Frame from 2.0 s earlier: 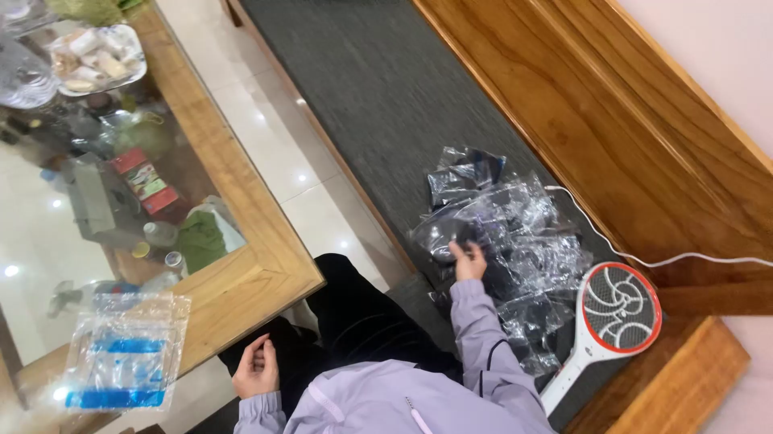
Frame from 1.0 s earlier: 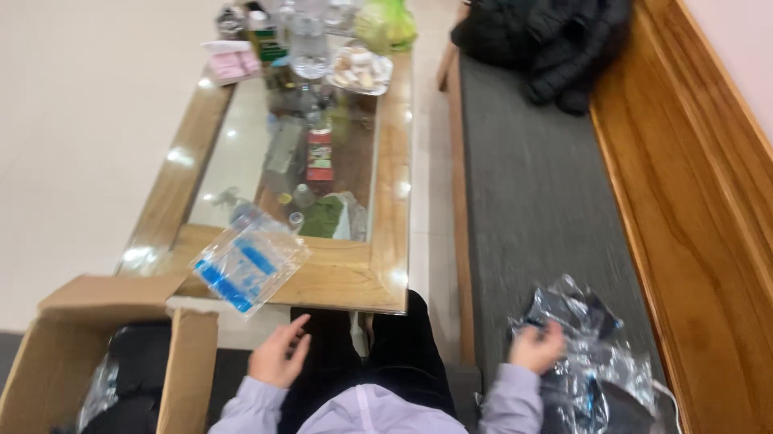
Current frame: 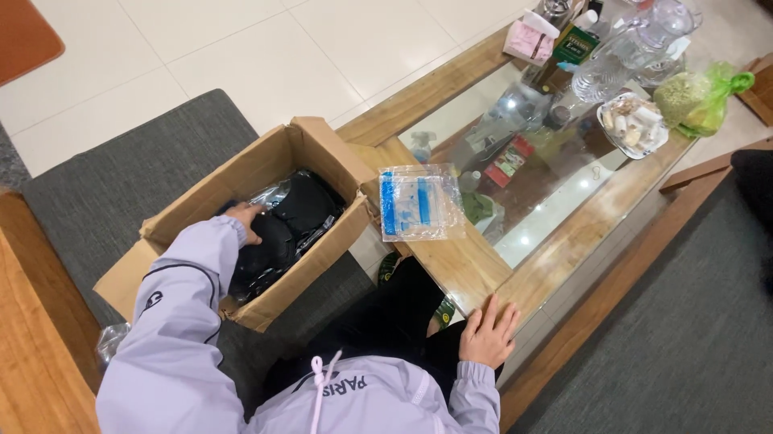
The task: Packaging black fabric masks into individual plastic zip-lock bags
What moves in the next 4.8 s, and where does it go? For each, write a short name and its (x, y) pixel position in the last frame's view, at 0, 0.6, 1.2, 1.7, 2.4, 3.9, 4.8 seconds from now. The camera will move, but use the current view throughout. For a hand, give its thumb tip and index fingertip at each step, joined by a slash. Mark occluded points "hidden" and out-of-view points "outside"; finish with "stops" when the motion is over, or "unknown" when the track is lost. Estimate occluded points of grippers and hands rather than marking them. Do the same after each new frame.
stack of black fabric masks: (263, 245) (263, 248) (261, 249) (249, 216) (464, 302) (473, 285) (470, 287)
left hand: (263, 243)/(268, 209) (257, 248)/(260, 217) (254, 247)/(267, 214) (232, 223)/(231, 200) (452, 298)/(482, 293) (468, 300)/(492, 274) (461, 301)/(490, 271)
right hand: (478, 311)/(495, 294) (478, 311)/(495, 294) (475, 312)/(492, 296) (477, 311)/(494, 295) (457, 305)/(483, 282) (478, 304)/(501, 285) (477, 302)/(493, 289)

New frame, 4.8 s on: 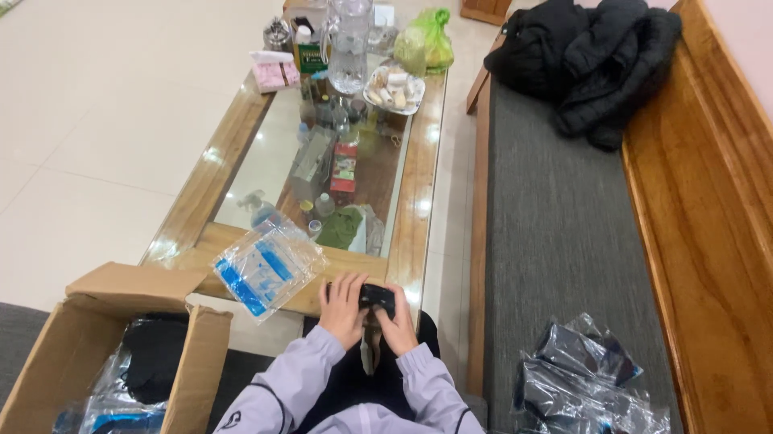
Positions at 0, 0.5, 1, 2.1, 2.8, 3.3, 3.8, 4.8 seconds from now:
stack of black fabric masks: (366, 295) (348, 303) (341, 304) (326, 320) (326, 317) (327, 316) (327, 311) (323, 318)
left hand: (367, 313)/(366, 273) (356, 315)/(357, 305) (356, 313)/(350, 307) (339, 331)/(333, 325) (340, 330)/(335, 321) (341, 327)/(334, 314) (347, 325)/(336, 312) (349, 332)/(342, 315)
right hand: (376, 305)/(381, 284) (367, 308)/(374, 287) (366, 314)/(378, 285) (408, 292)/(411, 292) (396, 302)/(406, 287) (386, 307)/(395, 288) (353, 324)/(359, 295) (363, 318)/(362, 310)

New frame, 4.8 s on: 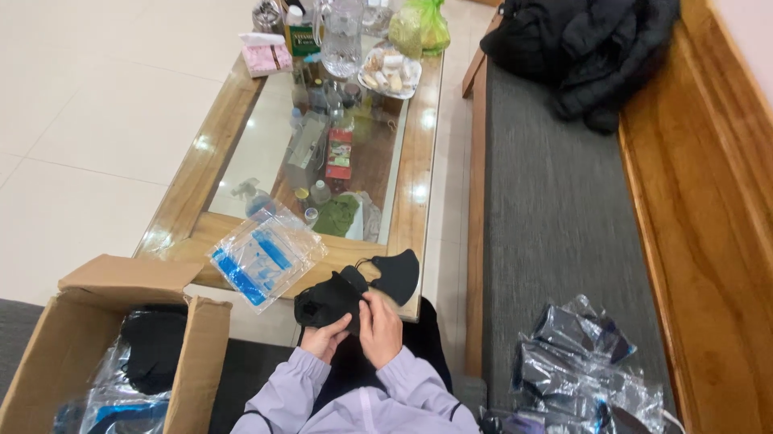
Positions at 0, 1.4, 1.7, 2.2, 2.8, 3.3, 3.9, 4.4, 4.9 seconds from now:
black fabric mask: (347, 289) (393, 273) stops
left hand: (350, 318)/(342, 301) (334, 313)/(327, 303) (334, 312)/(326, 301) (344, 323)/(345, 317) (343, 332)/(340, 329) (350, 328)/(347, 321) (356, 308)/(340, 295) (355, 310)/(341, 300) (351, 315)/(348, 300)
right hand: (364, 304)/(363, 296) (399, 290)/(407, 275) (399, 289)/(407, 274) (374, 313)/(378, 289) (358, 334)/(373, 301) (362, 326)/(376, 291) (363, 308)/(373, 274) (365, 305)/(375, 275) (365, 306)/(364, 281)

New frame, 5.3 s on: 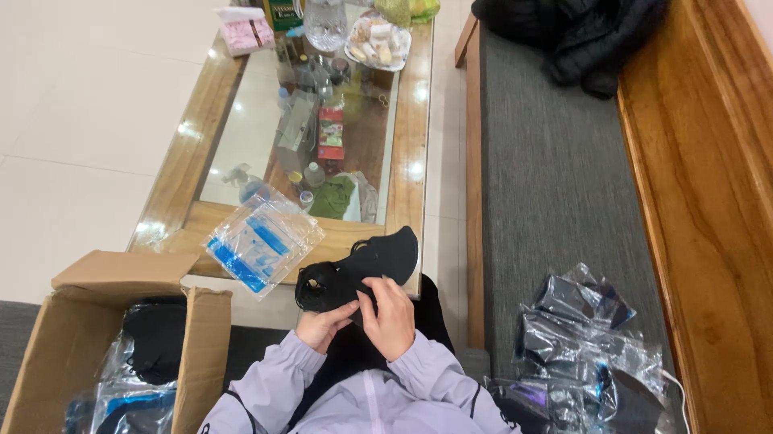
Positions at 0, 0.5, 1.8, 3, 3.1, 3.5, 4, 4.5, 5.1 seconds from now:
stack of black fabric masks: (326, 289) (315, 295) (345, 294) (342, 294) (342, 294) (341, 295) (338, 296) (325, 301) (306, 296)
black fabric mask: (356, 271) (390, 254) (396, 253) (396, 253) (396, 253) (396, 253) (396, 253) (396, 253) hidden
black fabric mask: hidden hidden hidden hidden hidden hidden hidden (350, 281) (389, 255)
left hand: (356, 306)/(352, 291) (333, 306)/(320, 300) (359, 311)/(360, 299) (359, 309)/(350, 292) (359, 307)/(348, 289) (358, 308)/(347, 292) (357, 307)/(349, 293) (348, 311)/(346, 300) (320, 310)/(316, 297)
right hand: (363, 292)/(365, 284) (396, 262)/(400, 261) (388, 296)/(385, 274) (375, 298)/(380, 271) (375, 296)/(380, 271) (373, 298)/(377, 270) (366, 300)/(375, 300) (364, 292)/(361, 284) (403, 264)/(410, 259)

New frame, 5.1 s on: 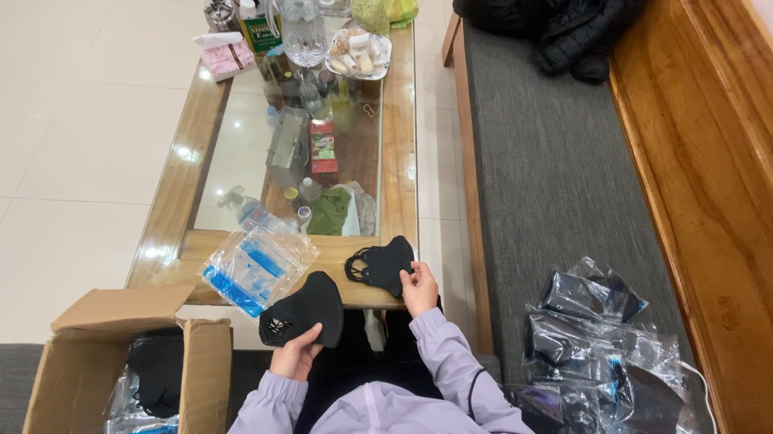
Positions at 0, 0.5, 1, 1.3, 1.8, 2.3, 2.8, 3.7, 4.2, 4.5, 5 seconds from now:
stack of black fabric masks: (306, 313) (320, 308) (335, 313) (333, 313) (326, 311) (322, 309) (308, 313) (322, 310) stops
black fabric mask: hidden hidden hidden hidden hidden (341, 297) (380, 259) (381, 266) stops
left hand: (321, 327)/(316, 313) (336, 322)/(338, 318) (353, 325)/(354, 322) (352, 324)/(348, 315) (348, 317)/(341, 307) (350, 319)/(337, 303) (326, 326)/(313, 311) (340, 324)/(336, 319) (346, 326)/(339, 311) (345, 323)/(340, 309) (341, 319)/(333, 301)
right hand: (402, 271)/(409, 265) (400, 268)/(407, 256) (364, 292)/(362, 272) (366, 294)/(367, 270) (354, 309)/(356, 279) (354, 309)/(355, 300) (392, 267)/(399, 263) (397, 267)/(396, 268) unknown

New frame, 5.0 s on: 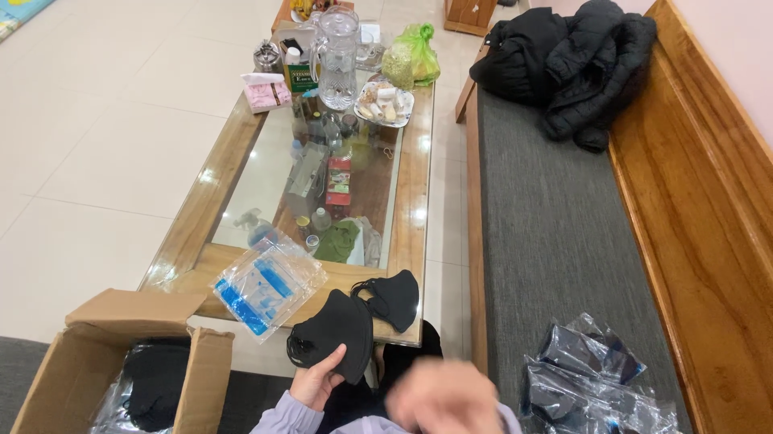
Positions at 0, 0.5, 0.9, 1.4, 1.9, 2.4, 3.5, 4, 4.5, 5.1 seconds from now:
stack of black fabric masks: (332, 336) (336, 349) (319, 338) (305, 340) (306, 339) (327, 354) (348, 351) (344, 356) (318, 355) (288, 354)
black fabric mask: hidden hidden (346, 322) (376, 296) (389, 300) (392, 298) (392, 298) (392, 298) (392, 298) hidden
black fabric mask: hidden hidden hidden hidden hidden hidden hidden hidden (357, 344) (390, 299)
left hand: (345, 348)/(338, 330) (354, 358)/(343, 337) (342, 347)/(336, 332) (320, 355)/(311, 338) (320, 354)/(312, 337) (337, 371)/(335, 356) unknown
right hand: (372, 356)/(361, 355) (362, 327)/(360, 311) (355, 339)/(356, 333) (390, 314)/(394, 313) (406, 315)/(410, 311) (399, 324)/(407, 309) (380, 352)/(384, 327) (377, 353)/(380, 346) (367, 360)/(369, 358) (403, 317)/(406, 318)

